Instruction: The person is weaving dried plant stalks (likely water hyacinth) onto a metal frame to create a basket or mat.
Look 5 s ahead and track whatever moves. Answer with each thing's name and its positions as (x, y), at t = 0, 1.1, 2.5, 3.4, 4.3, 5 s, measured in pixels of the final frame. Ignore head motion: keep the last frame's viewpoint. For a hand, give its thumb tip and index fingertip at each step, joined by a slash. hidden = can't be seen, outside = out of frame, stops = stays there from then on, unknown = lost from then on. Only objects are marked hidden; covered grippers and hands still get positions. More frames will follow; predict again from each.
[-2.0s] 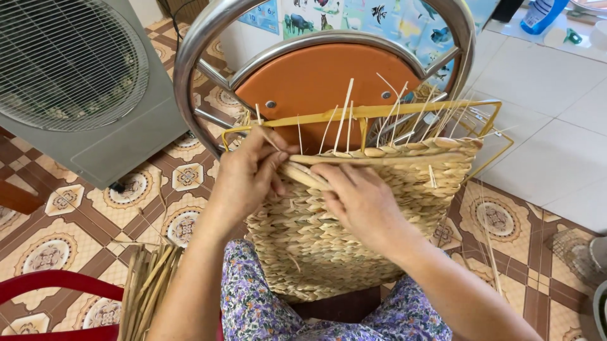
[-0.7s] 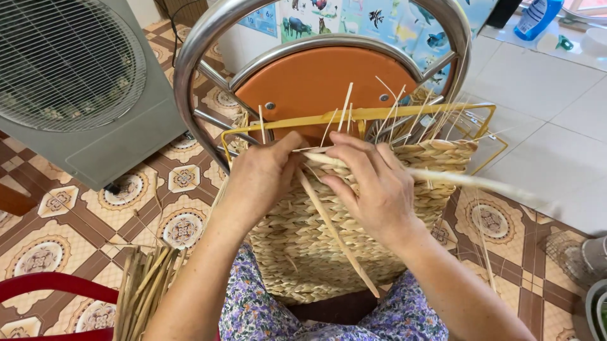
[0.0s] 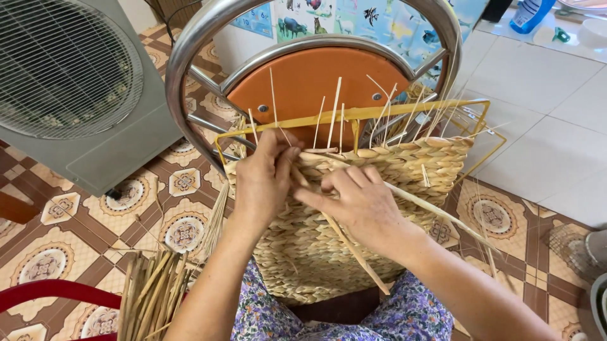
short dried stalk: (341, 235) (390, 138) (338, 170) (365, 213) (391, 125) (372, 156)
long dried stalk: (413, 199) (369, 196) (417, 83) (479, 191) (487, 179) (487, 221)
left hand: (294, 147)/(292, 143) (320, 165)/(324, 146) (318, 157)/(307, 153) (331, 151)/(336, 146) (333, 155)/(325, 149) (344, 151)/(348, 145)
right hand: (331, 191)/(308, 187) (364, 155)/(370, 136) (341, 161)/(340, 149) (383, 162)/(396, 158) (357, 154)/(357, 147) (384, 159)/(397, 156)

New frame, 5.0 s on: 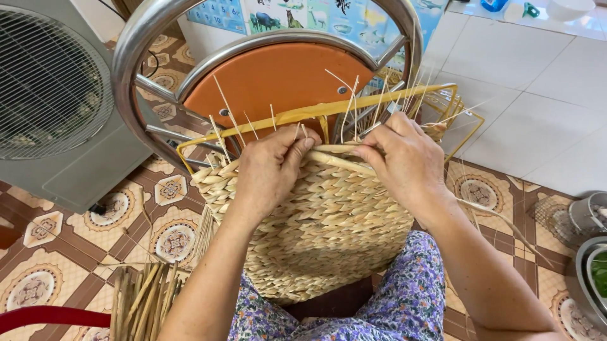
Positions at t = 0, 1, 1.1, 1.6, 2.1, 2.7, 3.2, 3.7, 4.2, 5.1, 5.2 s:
short dried stalk: (341, 149) (357, 185) (349, 178) hidden hidden (350, 167) (367, 168) (367, 168) (376, 164) (377, 130) (388, 131)
long dried stalk: (460, 201) (413, 84) (380, 69) (466, 149) (184, 132) (251, 146) (401, 118) (418, 137) (481, 135) (371, 173) (381, 181)
left hand: (314, 146)/(318, 139) (334, 174)/(320, 167) (333, 180)/(317, 175) (322, 160)/(310, 133) (320, 147)/(316, 139) (321, 142)/(312, 140) (318, 142)/(309, 144) (309, 137)/(309, 131) (329, 165)/(342, 140) (330, 140)/(340, 128) (339, 142)/(351, 127)
right hand: (357, 150)/(369, 146) (352, 140)/(360, 130) (340, 143)/(343, 132) (339, 144)/(331, 132) (334, 126)/(336, 117) (361, 131)/(359, 129) (425, 133)/(416, 135) (477, 128)/(459, 132) (404, 168)/(403, 155) (373, 142)/(375, 125) (379, 139)/(385, 122)

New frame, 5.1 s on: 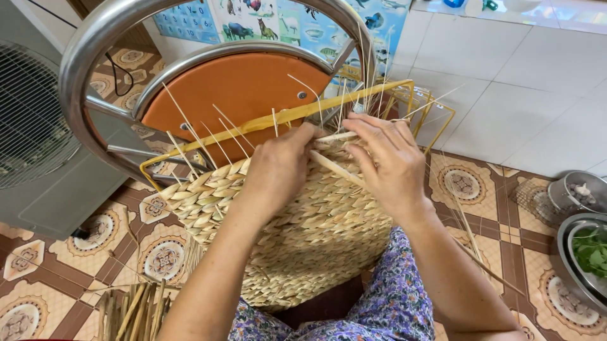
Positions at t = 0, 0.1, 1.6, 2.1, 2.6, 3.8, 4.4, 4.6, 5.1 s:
short dried stalk: (337, 137) (346, 138) (326, 143) hidden hidden hidden hidden hidden hidden
long dried stalk: (351, 176) (361, 183) (355, 178) (342, 174) (394, 198) (332, 169) (410, 88) (390, 80) (473, 126)
long dried stalk with bent tip: hidden hidden (132, 316) (171, 249) (485, 152) (450, 156) (454, 153) (458, 182) (372, 172)
left hand: (304, 148)/(313, 135) (312, 149)/(322, 134) (141, 330)/(126, 332) (163, 277)/(170, 271) (306, 184)/(306, 167) (314, 151)/(308, 147) (322, 145)/(314, 135) (315, 149)/(312, 142) (321, 143)/(320, 136)
right hand: (346, 147)/(345, 130) (352, 143)/(355, 126) (376, 141)/(372, 139) (364, 182)/(359, 172) (605, 180)/(592, 168) (325, 151)/(336, 143) (347, 147)/(345, 137) (334, 143)/(329, 125) (378, 143)/(385, 114)

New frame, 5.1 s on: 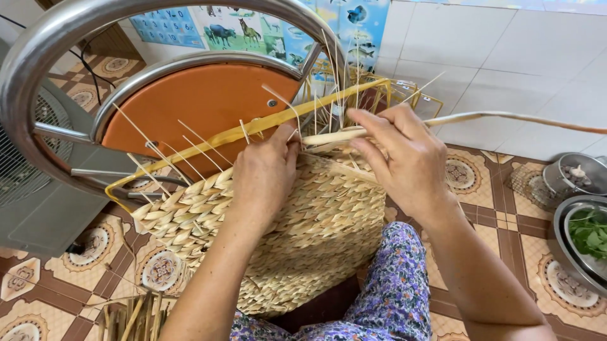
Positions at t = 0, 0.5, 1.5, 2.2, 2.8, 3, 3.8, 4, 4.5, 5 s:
long dried stalk: (451, 118) (439, 115) (429, 177) (441, 146) (336, 162) (489, 121) (490, 107) (459, 136) (353, 130) (352, 140)
long dried stalk with bent tip: (351, 172) (356, 186) (417, 53) (378, 199) (440, 137) (454, 165) (382, 195) (388, 186) (371, 176) (371, 176)
left hand: (295, 146)/(294, 139) (290, 161)/(278, 151) (310, 141)/(299, 135) (304, 140)/(318, 133) (316, 132)/(312, 128) (336, 145)/(330, 133) (324, 139)/(325, 129) (330, 129)/(332, 123) (166, 232)/(159, 213) (159, 224)/(180, 230)
right hand: (353, 143)/(358, 112) (341, 152)/(360, 128) (336, 146)/(331, 134) (337, 155)/(343, 125) (343, 171)/(351, 157) (353, 143)/(353, 132) (357, 145)/(362, 116) (361, 136)/(374, 127) (371, 131)/(373, 135) (376, 143)/(379, 148)

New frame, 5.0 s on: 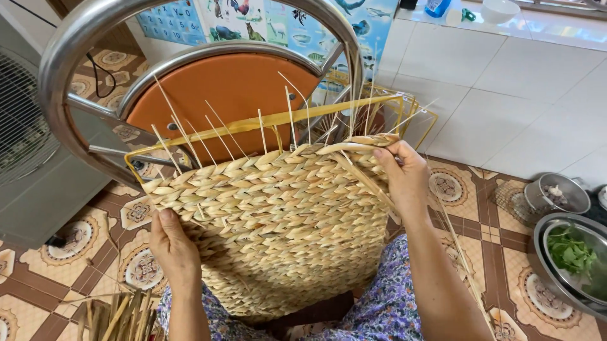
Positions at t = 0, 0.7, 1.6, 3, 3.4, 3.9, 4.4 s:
long dried stalk: (356, 146) (372, 147) (441, 174) (380, 194) (375, 183) (480, 73) (440, 166)
long dried stalk with bent tip: (370, 187) (379, 198) (438, 69) (489, 186) (462, 140) (487, 170) (485, 118)
left hand: (163, 211)/(181, 220) (333, 155)/(332, 140) (332, 141)/(325, 134) (333, 139)/(335, 119) (348, 129)/(346, 125) (350, 132)/(338, 128) (346, 137)/(342, 126)
right hand: (378, 151)/(381, 156) (377, 153)/(388, 147) (352, 141)/(351, 130) (393, 137)/(404, 139) (378, 157)/(391, 147) (379, 132)/(379, 124) (366, 133)/(361, 119)

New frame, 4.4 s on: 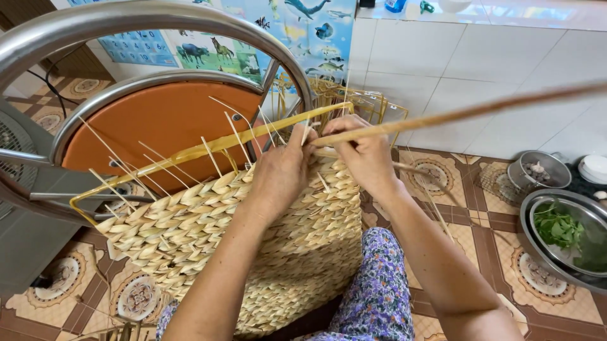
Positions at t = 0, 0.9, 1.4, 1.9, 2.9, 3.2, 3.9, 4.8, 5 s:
long dried stalk: (408, 169) (423, 147) (396, 157) (348, 162) (378, 176) (381, 177) (366, 83) (317, 107) (315, 114)
long dried stalk with bent tip: (446, 117) (363, 183) (367, 171) (405, 64) (455, 162) (363, 139) hidden (370, 163) (372, 166)
left hand: (313, 151)/(308, 140) (311, 149)/(310, 129) (333, 146)/(332, 140) (332, 143)/(325, 138) (330, 153)/(317, 132) (344, 141)/(342, 136) (353, 157)/(346, 147) (341, 129)/(343, 128) (334, 136)/(333, 125)
right hand: (333, 144)/(326, 131) (367, 142)/(364, 136) (375, 185)/(370, 173) (350, 144)/(350, 130) (367, 140)/(374, 147) (371, 147)/(379, 139) (350, 125)/(350, 117) (355, 118)/(351, 112) (364, 115)/(355, 105)

